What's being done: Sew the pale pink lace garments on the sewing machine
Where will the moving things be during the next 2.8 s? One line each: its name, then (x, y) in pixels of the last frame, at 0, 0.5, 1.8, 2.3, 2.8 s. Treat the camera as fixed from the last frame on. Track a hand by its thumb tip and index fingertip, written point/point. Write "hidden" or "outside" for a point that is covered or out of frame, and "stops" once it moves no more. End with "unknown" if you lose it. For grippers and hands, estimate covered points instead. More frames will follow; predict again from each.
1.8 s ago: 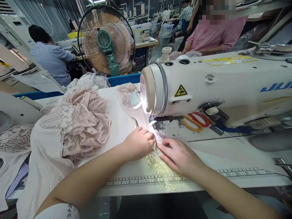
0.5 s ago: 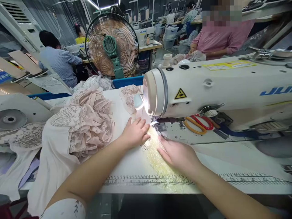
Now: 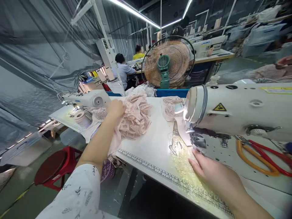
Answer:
pale pink lace garment: (116, 122) (145, 130) (160, 159) (160, 159) (152, 162)
left hand: (128, 105)/(125, 106) (132, 136)/(130, 141) unknown
right hand: (195, 159)/(193, 152) (175, 175)/(171, 165) unknown

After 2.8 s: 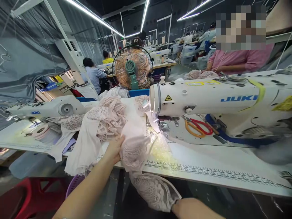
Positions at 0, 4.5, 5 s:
pale pink lace garment: (136, 159) (179, 185) (179, 183)
left hand: (127, 134)/(129, 135) (157, 139)/(158, 133) (157, 137)/(157, 131)

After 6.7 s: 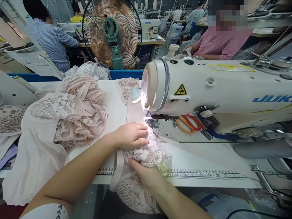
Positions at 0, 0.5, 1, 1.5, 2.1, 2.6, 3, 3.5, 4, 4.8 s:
pale pink lace garment: (142, 153) (140, 152) (138, 147) (131, 155) (133, 158) (132, 153) (131, 149) (131, 147) (130, 144) (130, 147)
left hand: (149, 143)/(148, 137) (152, 140)/(145, 132) (144, 138)/(139, 127) unknown
right hand: (131, 156)/(130, 145) (129, 152)/(129, 143) (131, 152)/(127, 138) (163, 148)/(154, 140) (166, 155)/(154, 150) (155, 146)/(147, 139) (154, 147)/(148, 141) (157, 145)/(151, 141) (159, 145)/(152, 141) (162, 153)/(156, 143)

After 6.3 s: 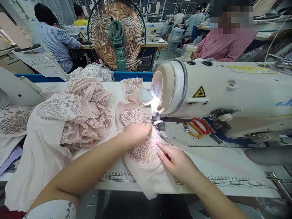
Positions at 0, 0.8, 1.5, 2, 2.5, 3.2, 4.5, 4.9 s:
pale pink lace garment: (144, 149) (144, 149) (146, 146) (148, 145) (146, 138) (147, 135) (146, 120) (144, 113)
left hand: (144, 138)/(149, 131) (144, 137)/(148, 132) (144, 132)/(147, 127) (149, 148)/(141, 136) (139, 145)/(139, 121) (136, 125)/(137, 110) (153, 155)/(156, 148) (149, 143)/(152, 141)
right hand: (160, 152)/(156, 143) (161, 145)/(157, 131) (160, 139)/(157, 136) (172, 160)/(160, 153) (164, 148)/(158, 144) (158, 149)/(155, 136) (172, 158)/(160, 151) (169, 152)/(156, 140)

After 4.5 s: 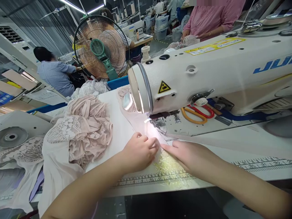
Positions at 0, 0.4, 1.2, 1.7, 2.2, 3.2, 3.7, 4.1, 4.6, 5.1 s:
pale pink lace garment: (141, 122) (137, 115) (131, 108) stops
pale pink lace garment: (57, 149) (57, 149) (57, 149) (57, 149) (43, 182) (143, 189) (142, 175) (148, 178) (145, 194) (160, 191)
left hand: (154, 155)/(157, 147) (148, 144)/(152, 141) (141, 128)/(145, 127) (127, 123)/(130, 114) (44, 135)/(40, 141) outside unknown
right hand: (176, 154)/(163, 149) (172, 148)/(158, 138) (171, 156)/(152, 128) (166, 149)/(159, 143) (164, 150)/(159, 144) outside outside outside outside (180, 184)/(193, 194)

